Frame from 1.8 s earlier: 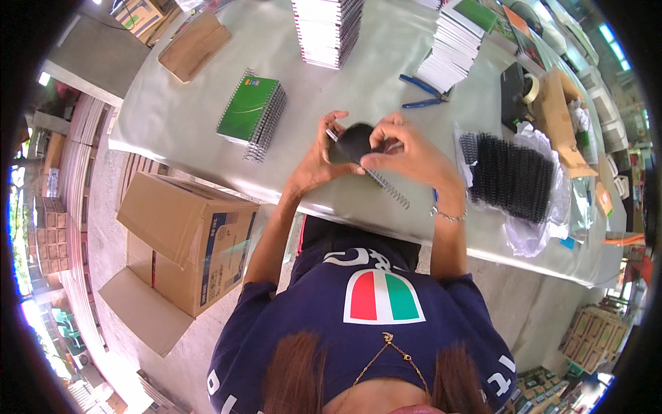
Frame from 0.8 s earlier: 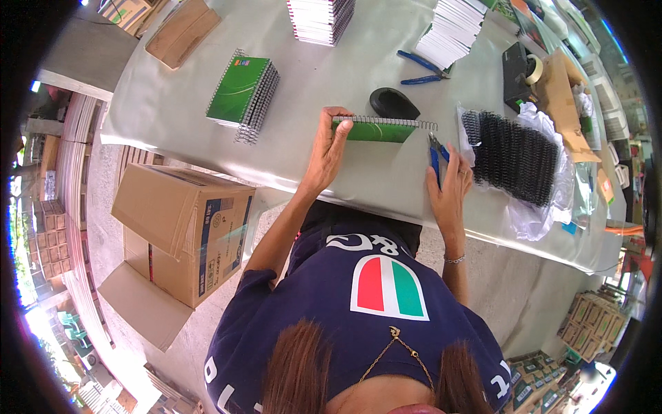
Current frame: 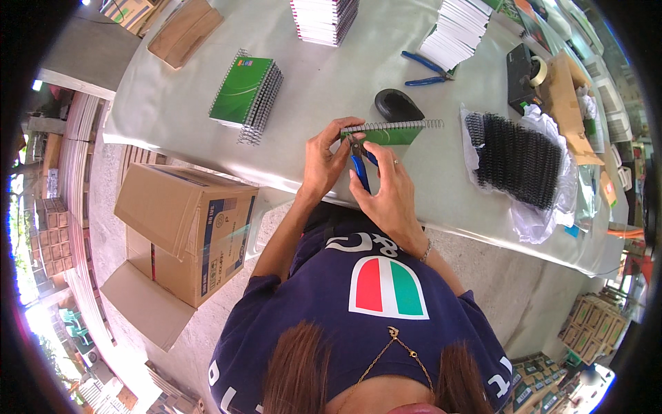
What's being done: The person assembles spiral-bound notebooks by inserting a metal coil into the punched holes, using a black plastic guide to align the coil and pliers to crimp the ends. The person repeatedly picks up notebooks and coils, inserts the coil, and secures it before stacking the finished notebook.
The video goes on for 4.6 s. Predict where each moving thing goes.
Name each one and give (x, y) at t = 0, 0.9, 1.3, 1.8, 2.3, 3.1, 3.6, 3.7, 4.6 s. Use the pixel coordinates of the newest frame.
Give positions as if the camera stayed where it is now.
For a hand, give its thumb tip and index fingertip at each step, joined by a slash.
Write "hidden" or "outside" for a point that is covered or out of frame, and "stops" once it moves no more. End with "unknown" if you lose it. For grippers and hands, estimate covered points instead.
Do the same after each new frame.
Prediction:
green notebook: (385, 135) (382, 131) (349, 116) (237, 85) stops
green notebook: outside outside outside outside outside outside outside outside (387, 145)
blue-handled pliers: (360, 160) (365, 186) (412, 166) (442, 142) (442, 142) (442, 142) (445, 149) stops
black metal spiral coil: (392, 125) (385, 118) (348, 92) (217, 65) (227, 70) (226, 71) (225, 77) stops
left hand: (355, 134)/(358, 124) (347, 141)/(352, 125) (314, 119)/(308, 108) (204, 91)/(201, 94) (215, 100)/(214, 101) (211, 102)/(213, 97) (195, 112)/(193, 104) (194, 114)/(195, 105) (364, 142)/(376, 119)
right hand: (354, 174)/(366, 144) (356, 173)/(359, 159) (404, 157)/(408, 138) (435, 147)/(445, 128) (436, 147)/(447, 128) (434, 146)/(447, 128) (505, 12)/(509, 18) outside/(497, 10) (405, 156)/(406, 141)

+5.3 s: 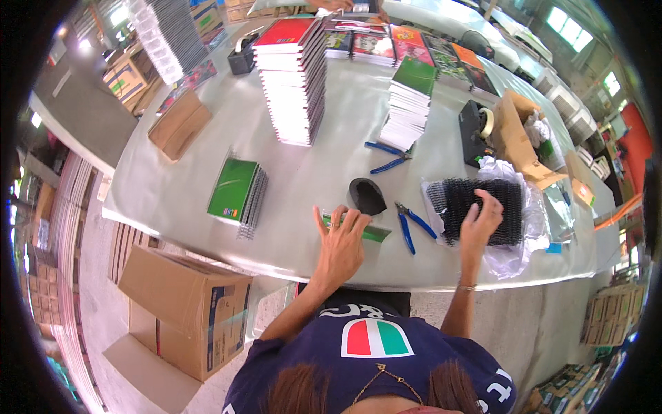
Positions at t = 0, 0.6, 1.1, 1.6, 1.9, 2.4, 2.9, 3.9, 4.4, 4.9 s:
green notebook: (360, 229) (352, 233) (351, 234) (355, 236) (354, 236) (353, 233) (354, 228) (355, 221) (335, 227) (336, 229)
black plastic guide: (366, 196) (366, 196) (366, 196) (366, 196) (366, 196) (366, 196) (366, 196) (366, 196) (366, 196) (387, 223)
black metal spiral coil: hidden hidden hidden (496, 226) (447, 219) (407, 235) (404, 234) (398, 222) (386, 253) (387, 254)
left hand: (353, 238)/(367, 217) (374, 235)/(356, 227) (371, 237)/(354, 229) (376, 240)/(362, 232) (381, 241)/(366, 234) (382, 242)/(368, 232) (381, 238)/(368, 226) (366, 227)/(343, 199) (350, 240)/(322, 206) (350, 242)/(320, 207)
right hand: (469, 209)/(476, 194) (475, 222)/(491, 211) (481, 219)/(489, 216) (498, 218)/(501, 213) (450, 219)/(448, 209) (395, 240)/(398, 231) (397, 238)/(398, 228) (391, 228)/(395, 221) (374, 213)/(368, 195) (404, 227)/(388, 223)

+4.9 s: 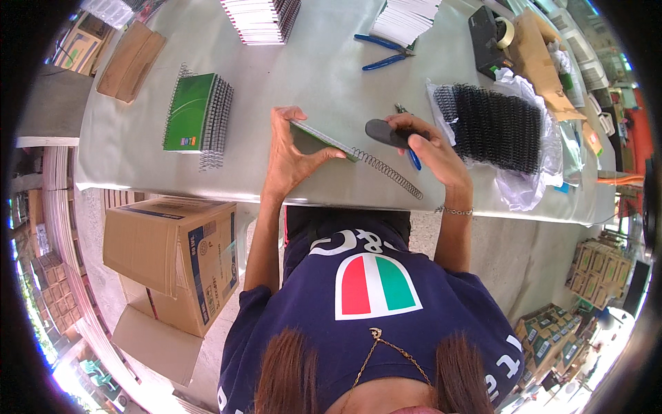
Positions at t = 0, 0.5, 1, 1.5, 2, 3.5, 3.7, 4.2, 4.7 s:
green notebook: (323, 141) (321, 140) (322, 138) (318, 136) (324, 141) (335, 142) (327, 145) (338, 137) (354, 138)
black plastic guide: (389, 134) (372, 140) (372, 150) (359, 150) (354, 130) (343, 120) (337, 120) (364, 88) (375, 91)
black metal spiral coil: (388, 171) (386, 172) (383, 167) (378, 169) (363, 162) (351, 143) (340, 153) (350, 132) (363, 127)
left hand: (342, 155)/(301, 115) (340, 154)/(299, 117) (340, 152)/(302, 117) (334, 151)/(302, 120) (339, 157)/(303, 120) (315, 136)/(311, 123) (311, 141)/(308, 121) (315, 134)/(310, 110) (331, 142)/(322, 129)
right hand: (411, 140)/(388, 133) (377, 172)/(367, 145) (382, 171)/(366, 140) (357, 203)/(347, 152) (349, 161)/(350, 127) (342, 133)/(336, 105) (327, 147)/(335, 102) (349, 104)/(375, 68) (405, 149)/(424, 121)

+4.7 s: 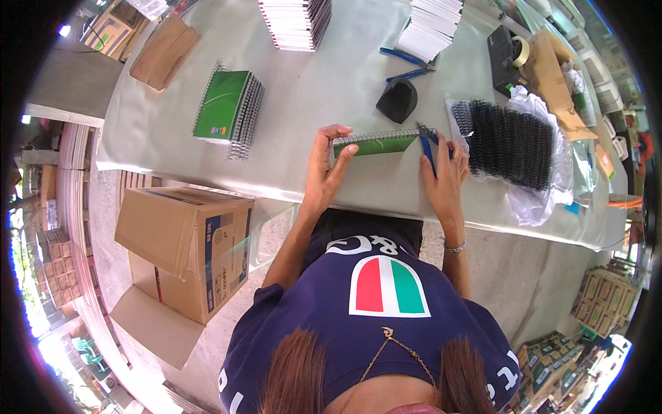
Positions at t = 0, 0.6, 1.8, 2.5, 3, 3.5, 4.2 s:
green notebook: (374, 144) (378, 142) (357, 135) (190, 103) (227, 109) stops
green notebook: hidden hidden hidden outside outside outside (402, 96)
blue-handled pliers: (431, 147) (385, 173) (388, 172) (426, 151) (430, 158) stops
black metal spiral coil: (384, 135) (382, 129) (359, 114) (201, 92) (240, 109) stops
left hand: (353, 146)/(345, 133) (352, 146)/(348, 136) (330, 141)/(323, 129) (172, 61)/(187, 50) (243, 71)/(260, 68) (245, 70)/(261, 68) (376, 85)/(406, 61)
right hand: (422, 159)/(441, 134) (383, 195)/(396, 150) (388, 184)/(385, 154) (421, 162)/(432, 137) (463, 100)/(467, 84) outside (428, 101)/(412, 71)

